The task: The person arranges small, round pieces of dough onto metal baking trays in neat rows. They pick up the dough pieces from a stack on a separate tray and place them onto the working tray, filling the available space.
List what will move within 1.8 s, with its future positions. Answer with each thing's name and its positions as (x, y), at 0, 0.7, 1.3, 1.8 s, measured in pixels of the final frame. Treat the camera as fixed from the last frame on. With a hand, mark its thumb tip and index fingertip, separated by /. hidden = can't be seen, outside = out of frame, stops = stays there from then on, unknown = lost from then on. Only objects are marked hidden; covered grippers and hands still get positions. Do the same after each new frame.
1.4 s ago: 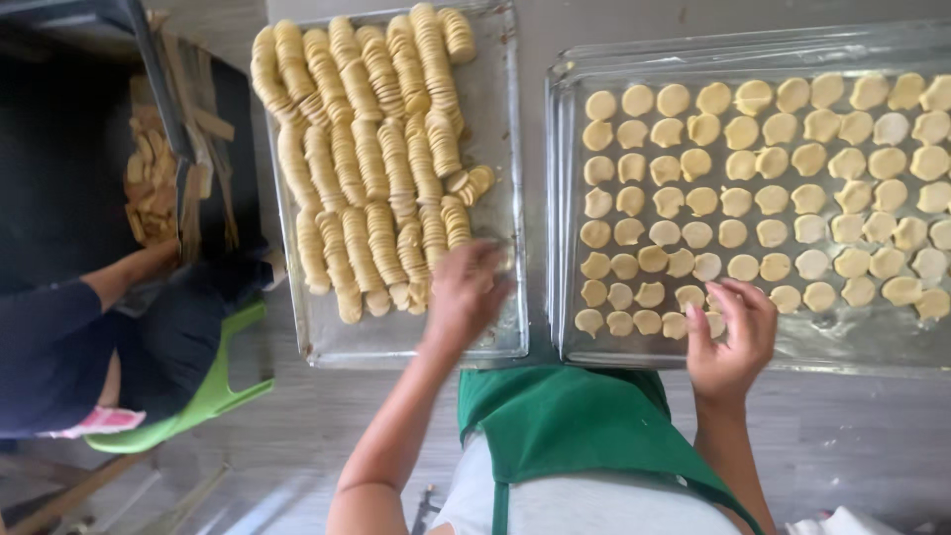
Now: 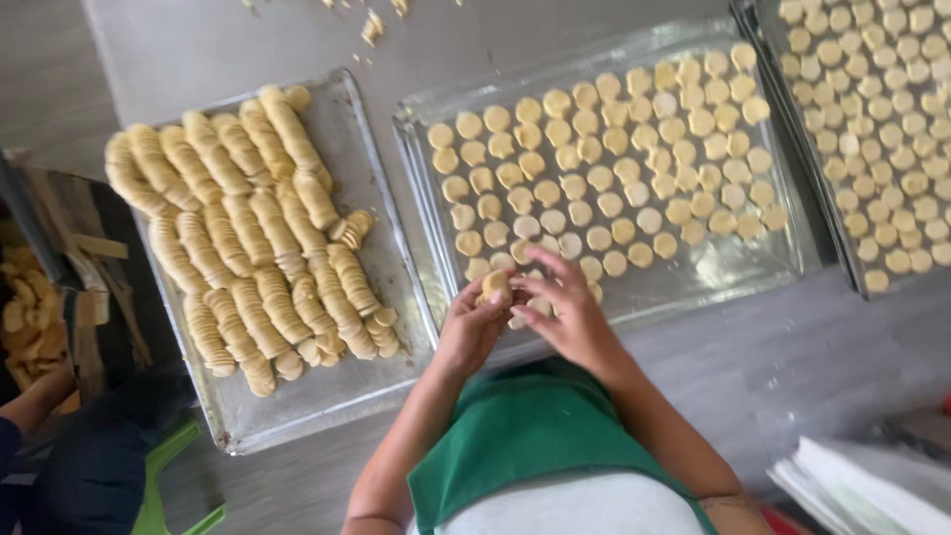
small stack of dough rounds: (496, 285) (642, 296) (679, 291) (699, 276)
left hand: (504, 292)/(514, 261) (624, 308)/(624, 282) (632, 311)/(634, 281) (680, 295)/(681, 267)
right hand: (515, 313)/(515, 270) (645, 306)/(650, 288) (666, 291)/(679, 278) (701, 281)/(714, 271)

